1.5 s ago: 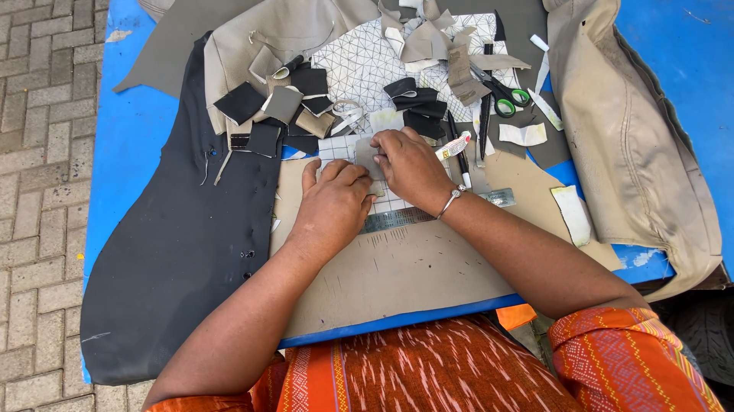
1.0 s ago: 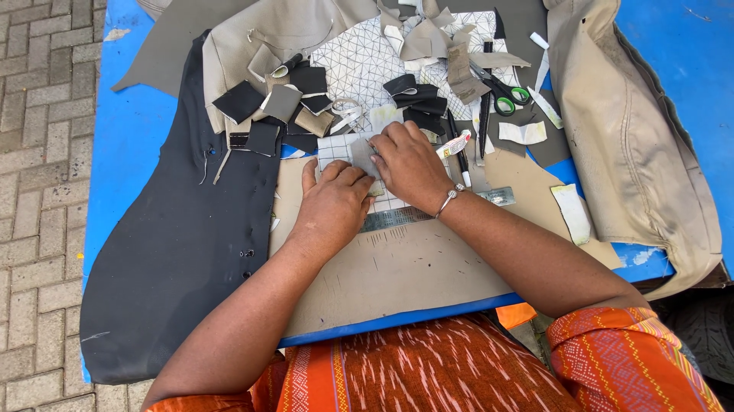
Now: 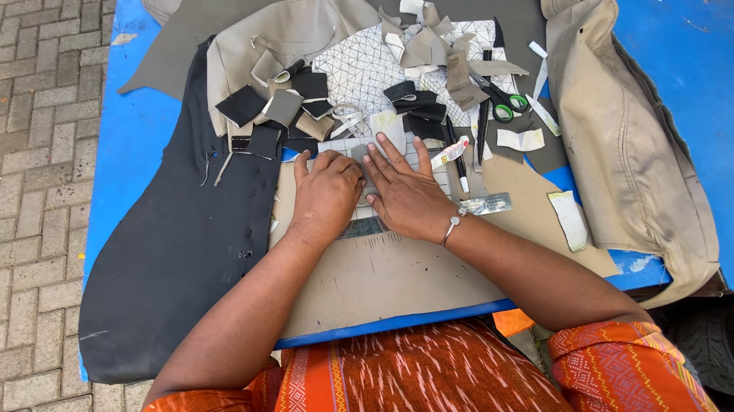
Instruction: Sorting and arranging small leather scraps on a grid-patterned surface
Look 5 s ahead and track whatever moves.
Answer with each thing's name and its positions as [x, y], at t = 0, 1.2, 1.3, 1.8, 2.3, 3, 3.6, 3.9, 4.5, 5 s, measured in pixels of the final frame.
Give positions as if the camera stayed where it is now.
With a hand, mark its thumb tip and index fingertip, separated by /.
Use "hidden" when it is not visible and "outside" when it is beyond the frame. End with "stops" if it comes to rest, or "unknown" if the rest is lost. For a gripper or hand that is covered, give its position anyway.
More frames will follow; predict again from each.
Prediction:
gray folded leather scrap: [360, 156] [361, 165] [362, 164] [436, 106] stops
black scrap with white backing: hidden hidden hidden [364, 174] [366, 170] [363, 163] [362, 159] [362, 163] [362, 161] [384, 126]
left hand: [361, 181]/[358, 174] [360, 195]/[354, 162] [359, 195]/[351, 164] [357, 187]/[359, 171] [343, 178]/[354, 157] [350, 201]/[363, 178] [355, 200]/[363, 178] [355, 199]/[364, 178] [355, 187]/[361, 176] [332, 162]/[324, 136]
right hand: [367, 195]/[366, 158] [375, 192]/[369, 176] [379, 184]/[372, 172] [395, 170]/[386, 154] [379, 171]/[384, 169] [372, 163]/[369, 150] [384, 174]/[361, 157] [390, 169]/[368, 154] [380, 180]/[369, 177] [398, 136]/[395, 128]

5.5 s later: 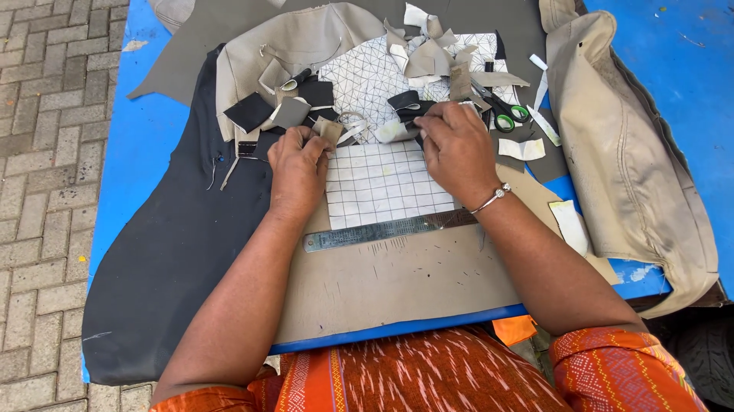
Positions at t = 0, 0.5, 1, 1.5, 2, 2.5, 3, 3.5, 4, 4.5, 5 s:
brown leather scrap: [329, 132] [374, 160] [367, 166] [365, 184] [366, 190] [365, 196] stops
black scrap with white backing: [306, 152] [306, 152] [306, 152] [305, 146] [304, 141] [303, 136] [363, 160] [369, 164] [375, 194] [374, 192] [371, 206]
black scrap with white backing: [266, 145] [266, 145] [266, 145] [266, 145] [266, 145] [266, 145] [266, 145] [266, 145] [283, 148] [278, 146] [341, 154]
left hand: [323, 150]/[327, 149] [367, 180]/[362, 142] [362, 180]/[352, 135] [317, 155]/[312, 136] [311, 149]/[310, 138] [303, 137]/[301, 135] [362, 163]/[362, 162] [358, 164]/[362, 164] [302, 159]/[277, 137] [285, 154]/[269, 135] [350, 161]/[337, 152]
right hand: [426, 130]/[417, 125] [384, 161]/[382, 142] [381, 171]/[382, 171] [360, 215]/[356, 196] [370, 189]/[366, 180] [359, 182]/[352, 177] [368, 163]/[371, 150] [384, 153]/[378, 149] [385, 158]/[373, 160] [374, 159]/[364, 151] [358, 180]/[360, 161]

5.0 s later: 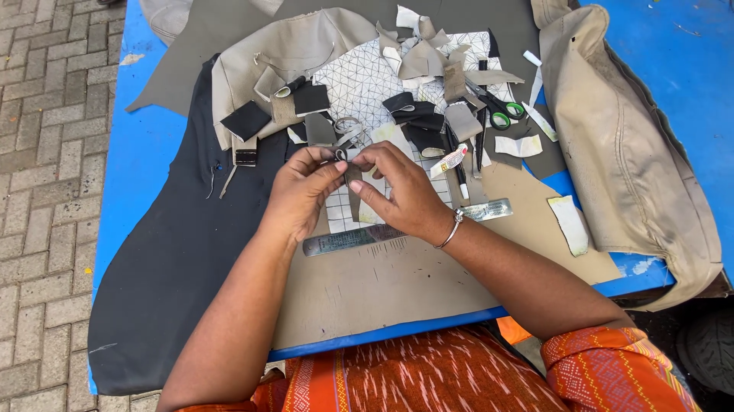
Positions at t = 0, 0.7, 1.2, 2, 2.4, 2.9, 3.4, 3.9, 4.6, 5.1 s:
beige scrap with white backing: [391, 137] [391, 137] [391, 137] [391, 137] [391, 137] [391, 137] [391, 137] [383, 141] [357, 173] hidden
gray scrap with white backing: [320, 129] [320, 129] [320, 129] [320, 129] [320, 129] [320, 129] [320, 129] [320, 129] [312, 128] [369, 156]
black scrap with white backing: [337, 157] [351, 161] [356, 162] [355, 174] [356, 188] [352, 194] [362, 181] [364, 202] stops
left hand: [346, 163]/[334, 155] [354, 170]/[352, 174] [360, 173]/[356, 176] [356, 180]/[351, 177] [348, 166]/[348, 160] [353, 170]/[343, 151] [321, 157]/[321, 136] [318, 151]/[313, 133] [308, 142]/[308, 137] [358, 166]/[359, 160]
right hand: [355, 182]/[355, 163] [365, 175]/[363, 170] [366, 166]/[366, 169] [369, 173]/[369, 172] [381, 179]/[379, 178] [370, 194]/[370, 187] [378, 191]/[374, 179] [401, 163]/[398, 152] [361, 203]/[367, 195] [375, 164]/[377, 168]

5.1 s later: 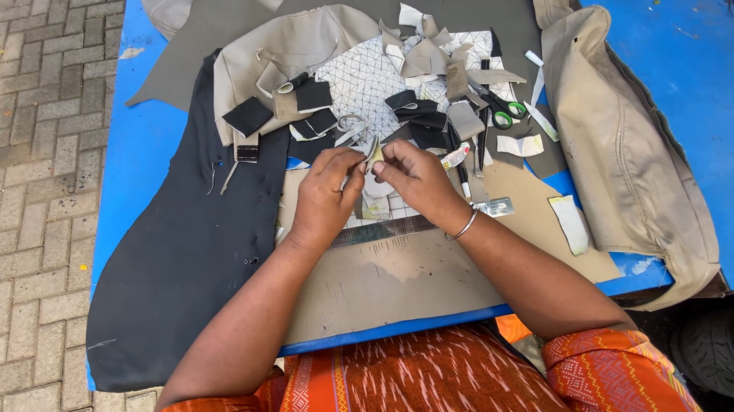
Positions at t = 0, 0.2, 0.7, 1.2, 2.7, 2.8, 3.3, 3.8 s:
gray scrap with white backing: [374, 154] [364, 159] [364, 163] [364, 167] [376, 182] hidden hidden hidden
black scrap with white backing: [310, 149] [310, 149] [310, 149] [315, 149] [374, 156] [379, 176] [372, 189] [378, 176]
left hand: [361, 165]/[363, 158] [335, 155]/[340, 152] [347, 160]/[341, 148] [327, 154]/[320, 138] [359, 177]/[355, 156] [359, 183]/[360, 170] [374, 212]/[375, 189] [385, 196]/[376, 183]
right hand: [378, 163]/[379, 167] [375, 177]/[369, 174] [372, 181]/[377, 162] [383, 175]/[373, 164] [397, 150]/[388, 150] [399, 147]/[389, 147] [372, 166]/[362, 160] [459, 162]/[449, 156]

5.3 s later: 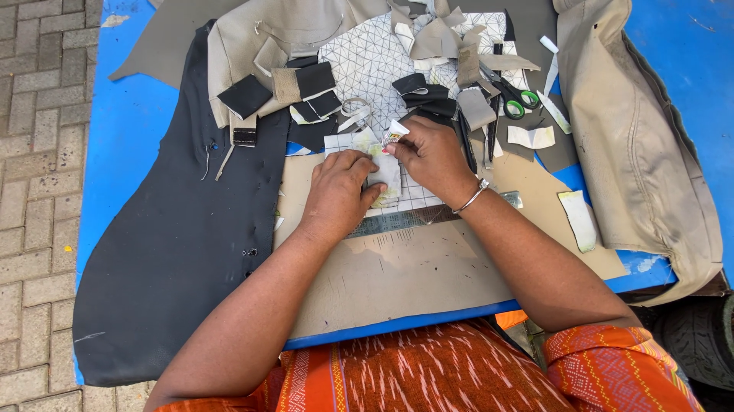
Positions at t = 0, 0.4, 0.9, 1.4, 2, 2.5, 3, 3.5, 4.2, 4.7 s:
small glue tube: [395, 135] [400, 127] [387, 139] [390, 145] [394, 144] [398, 142] [393, 142] [391, 169] [419, 135] [431, 127]
left hand: [379, 188]/[375, 172] [379, 188]/[375, 172] [380, 190]/[369, 157] [379, 189]/[373, 166] [379, 188]/[373, 173] [378, 190]/[372, 176] [378, 188]/[371, 175] [371, 183]/[369, 175] [348, 152]/[350, 142] [346, 146]/[343, 131]
right hand: [392, 141]/[394, 144] [392, 135]/[397, 134] [383, 143]/[386, 140] [389, 155]/[389, 142] [390, 156]/[390, 141] [393, 149]/[394, 141] [389, 147]/[390, 139] [388, 177]/[386, 167] [409, 139]/[412, 131] [420, 148]/[427, 119]

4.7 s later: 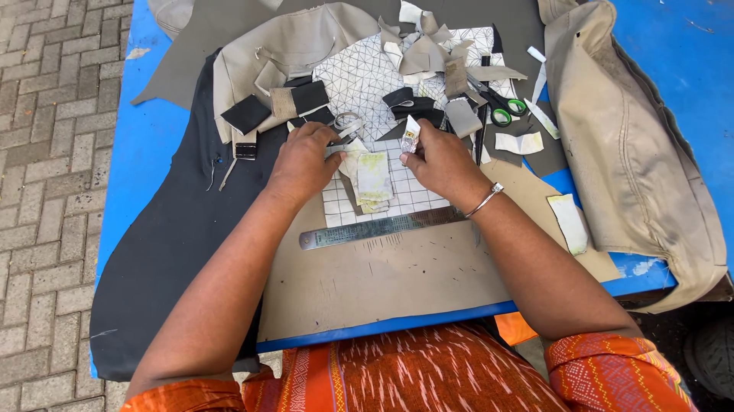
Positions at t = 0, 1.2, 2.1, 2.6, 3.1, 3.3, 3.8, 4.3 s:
small glue tube: [411, 135] [390, 154] [439, 163] hidden hidden hidden [457, 187] [457, 187]
left hand: [339, 156]/[337, 142] [360, 189]/[356, 165] [354, 184]/[354, 170] [350, 182]/[349, 166] [377, 194]/[369, 168] [400, 228]/[381, 184] [390, 211]/[377, 177] [378, 211]/[375, 178]
right hand: [406, 155]/[413, 128] [384, 162]/[383, 156] [455, 157]/[435, 154] [389, 178]/[387, 173] [392, 169]/[389, 153] [390, 170]/[387, 157] [390, 186]/[372, 162] [394, 202]/[381, 167]

